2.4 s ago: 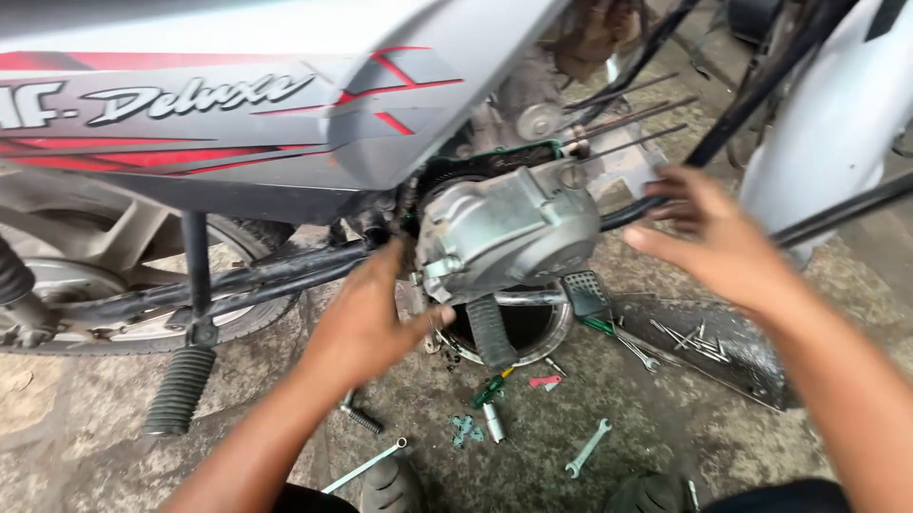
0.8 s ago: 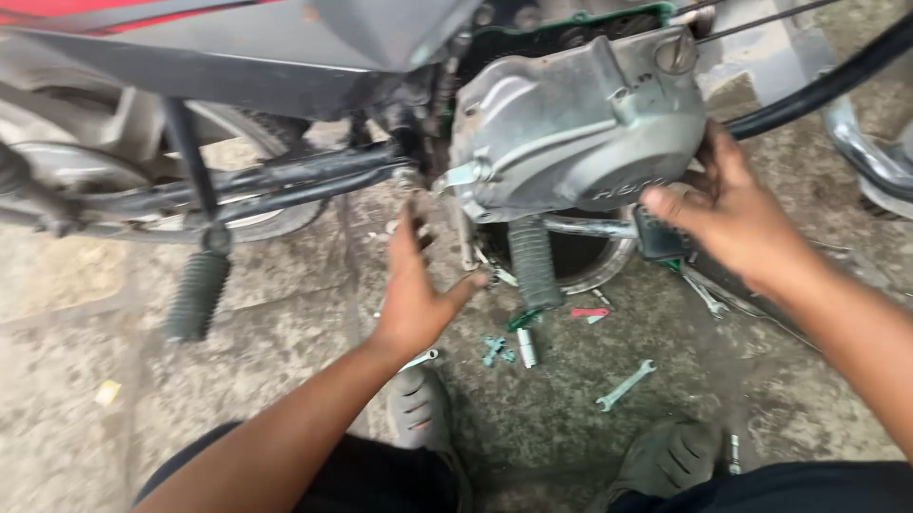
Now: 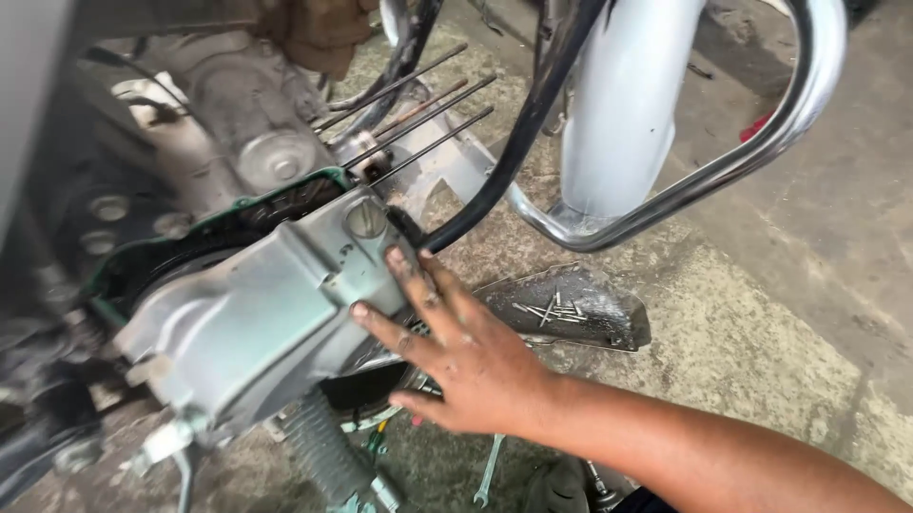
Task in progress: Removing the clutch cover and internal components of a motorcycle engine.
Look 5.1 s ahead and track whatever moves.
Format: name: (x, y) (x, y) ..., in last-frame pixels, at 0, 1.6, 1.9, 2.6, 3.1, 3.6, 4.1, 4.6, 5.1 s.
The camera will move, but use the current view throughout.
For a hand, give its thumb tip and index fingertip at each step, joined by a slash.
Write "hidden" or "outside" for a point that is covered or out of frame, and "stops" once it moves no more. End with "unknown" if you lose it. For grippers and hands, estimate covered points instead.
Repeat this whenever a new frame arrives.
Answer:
silver Hero clutch cover: (264, 316) (254, 296) (254, 296) (254, 296) (254, 296) (281, 309) (275, 290) (258, 295) (275, 294)
metal kick-start lever: hidden hidden (545, 335) (585, 289) (594, 315) (586, 328) stops
right hand: (390, 405)/(356, 309) (498, 403)/(493, 403) (563, 324)/(555, 323) (608, 281)/(609, 287) (622, 308)/(622, 318) (541, 296)/(538, 274) (410, 249)/(399, 232) (384, 263)/(380, 216) (406, 256)/(395, 228)

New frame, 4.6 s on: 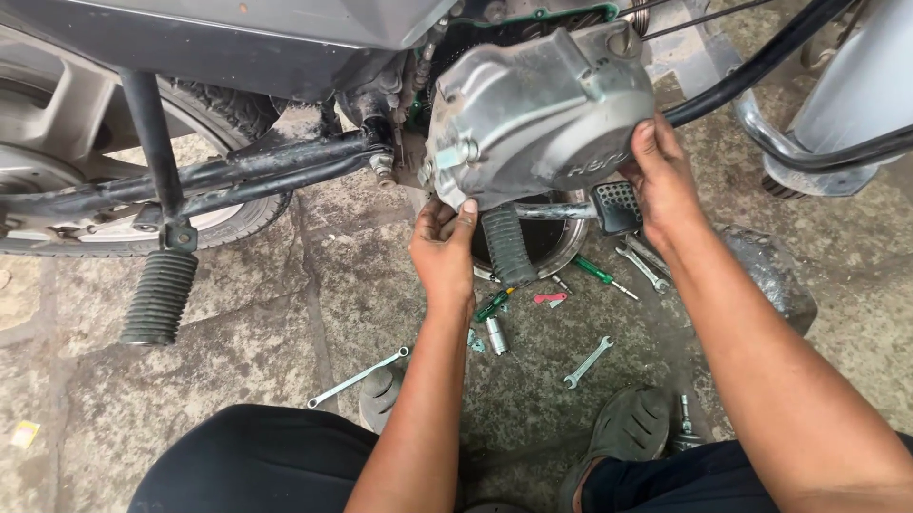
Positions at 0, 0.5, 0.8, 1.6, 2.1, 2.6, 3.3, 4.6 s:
silver Hero clutch cover: (539, 114) (556, 117) (557, 121) (547, 123) (550, 114) (538, 122) (536, 116) (548, 130)
red-handled pliers: hidden hidden hidden hidden hidden hidden (834, 401) (748, 393)
left hand: (468, 205)/(446, 190) (464, 199)/(441, 184) (476, 201)/(425, 162) (469, 204)/(426, 160) (474, 198)/(432, 158) (465, 208)/(421, 153) (468, 200)/(454, 144) (465, 223)/(418, 203)
right hand: (643, 129)/(635, 99) (660, 133)/(644, 114) (680, 114)/(633, 117) (655, 131)/(630, 108) (625, 144)/(637, 107) (766, 254)/(755, 241) (788, 414)/(852, 433) (888, 384)/(905, 390)

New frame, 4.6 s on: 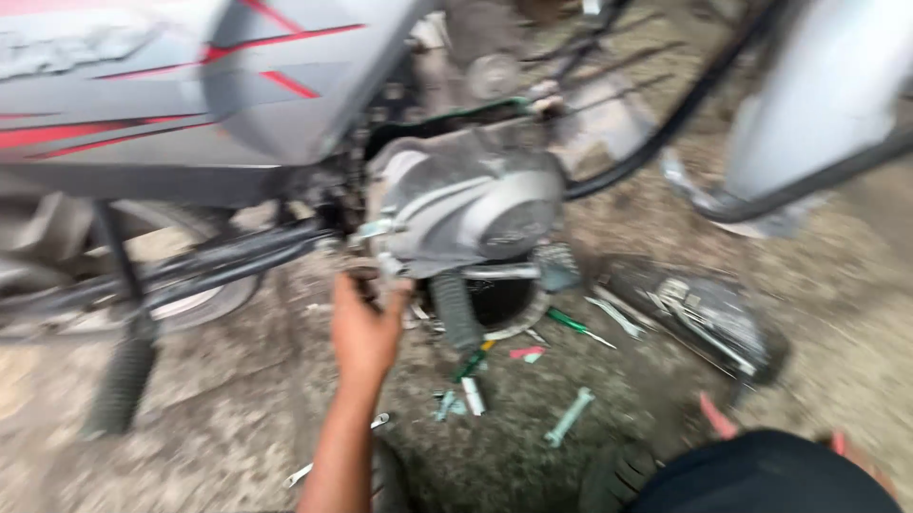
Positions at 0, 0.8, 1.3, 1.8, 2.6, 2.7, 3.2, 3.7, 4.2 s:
silver Hero clutch cover: (464, 200) (419, 249) (419, 249) (434, 179) (448, 162) (446, 162) (423, 199) (457, 213) (458, 203)
red-handled pliers: (725, 422) (637, 298) (531, 237) (509, 184) (562, 186) (569, 183) (586, 193) (562, 170) (585, 160)
left hand: (407, 288)/(361, 274) (592, 285)/(624, 300) (521, 215)/(526, 237) (491, 165)/(467, 133) (492, 174)/(461, 137) (494, 173)/(462, 137) (484, 177)/(454, 145) (492, 176)/(460, 154) (486, 177)/(458, 144)
right hand: (851, 399)/(870, 404) (747, 372)/(736, 283) (550, 314)/(518, 270) (564, 231)/(512, 192) (620, 188)/(571, 192) (631, 183)/(563, 174) (606, 262)/(608, 220) (612, 247)/(608, 181) (635, 191)/(595, 171)

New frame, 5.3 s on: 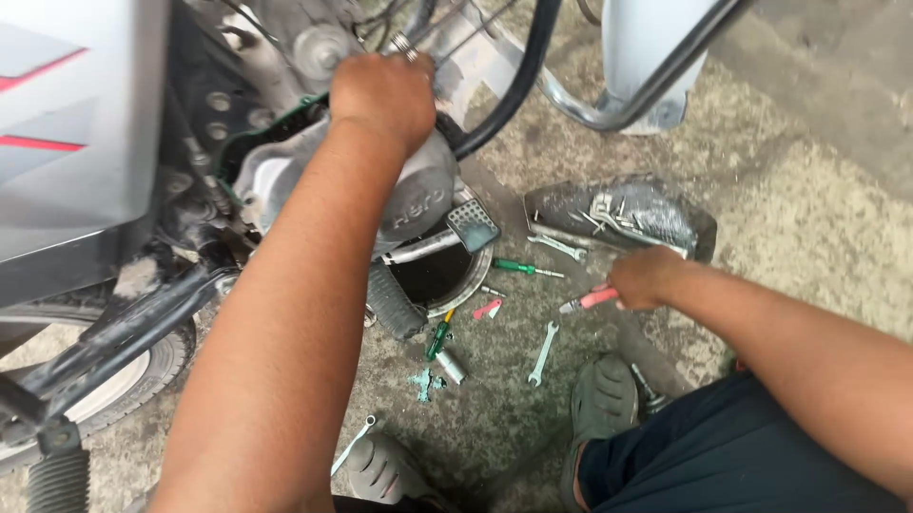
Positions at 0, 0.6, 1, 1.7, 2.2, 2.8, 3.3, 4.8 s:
silver Hero clutch cover: (378, 185) (378, 185) (378, 185) (378, 185) (333, 185) (304, 204) (305, 205) (298, 211)
red-handled pliers: (592, 298) (578, 321) stops
oil filler cap with dipstick: hidden hidden hidden hidden (406, 95) (403, 104) (387, 99) (393, 97)
left hand: (416, 84)/(412, 62) (411, 68)/(413, 66) (416, 102)/(415, 98) (401, 98)/(383, 93) (388, 174)/(342, 140) (380, 175)/(335, 141) (379, 172)/(332, 143) (374, 170)/(327, 145)
right hand: (623, 306)/(626, 292) (585, 303)/(591, 267) (573, 289)/(575, 255) (525, 228)/(531, 198) (394, 100)/(407, 89) (383, 106)/(376, 98) (358, 108)/(371, 92) (362, 116)/(367, 88)

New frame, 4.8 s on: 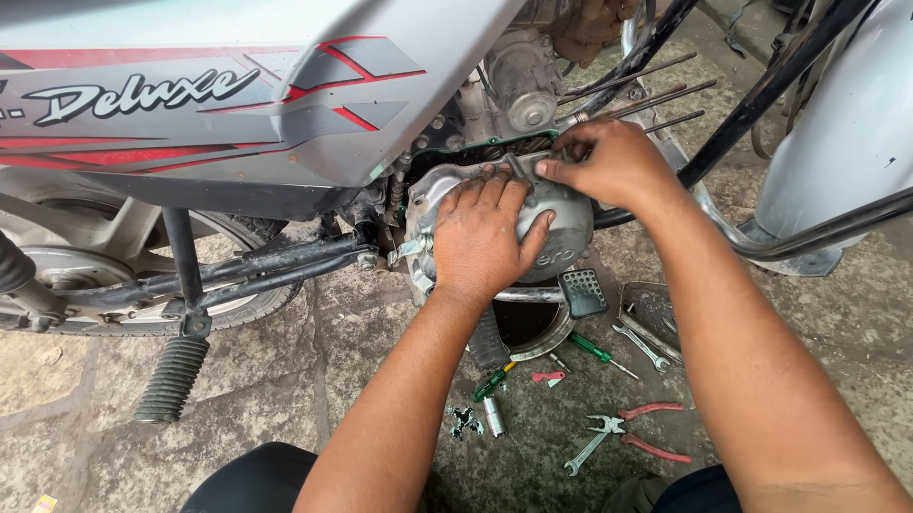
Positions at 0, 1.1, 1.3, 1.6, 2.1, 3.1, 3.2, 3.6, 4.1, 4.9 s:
silver Hero clutch cover: (499, 228) (503, 222) (504, 218) (502, 218) (514, 215) (496, 219) stops
oil filler cap with dipstick: (562, 160) (591, 121) (680, 73) (804, 216) (734, 374) hidden hidden hidden hidden hidden
left hand: (548, 217)/(519, 183) (547, 217)/(521, 181) (546, 216)/(521, 181) (547, 220)/(520, 187) (541, 220)/(516, 197) (444, 291)/(400, 267) (443, 290)/(399, 265) (446, 290)/(415, 261) (438, 293)/(407, 262) (432, 287)/(404, 263)
right hand: (548, 170)/(560, 149) (584, 143)/(581, 106) (674, 83)/(674, 41) (828, 228)/(823, 197) (747, 370)/(749, 370) (636, 200)/(615, 194) (633, 218)/(627, 205) (615, 235)/(588, 225) (628, 235)/(595, 224) (609, 214)/(586, 205)

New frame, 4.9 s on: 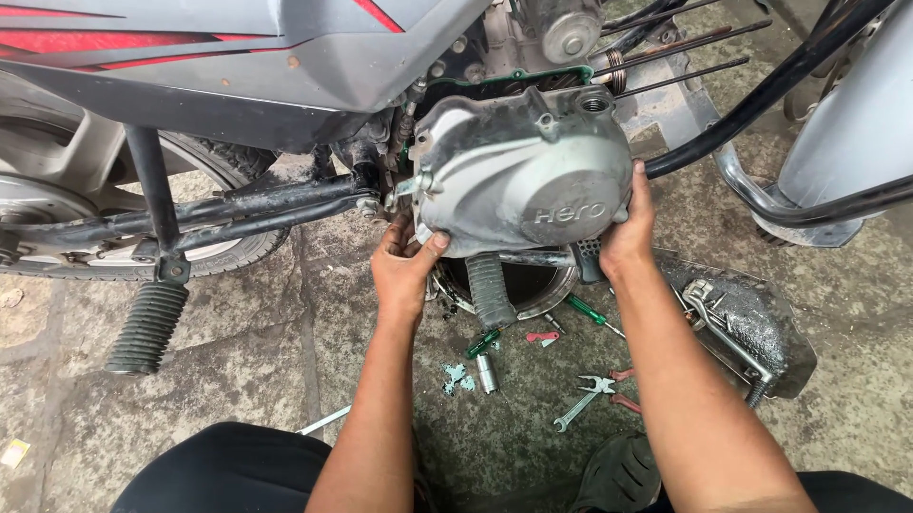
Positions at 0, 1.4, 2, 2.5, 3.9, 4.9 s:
silver Hero clutch cover: (521, 174) (596, 377) (649, 424) (639, 412) (619, 386) (620, 433)
left hand: (445, 236)/(411, 211) (339, 338)/(410, 273) (449, 333)/(499, 289) (423, 333)/(495, 294) (445, 303)/(505, 296) (459, 339)/(504, 352)
right hand: (641, 167)/(612, 159) (729, 230)/(667, 199) (841, 235)/(743, 236) (787, 270)/(684, 288) (755, 317)/(698, 313) (707, 366)/(672, 384)

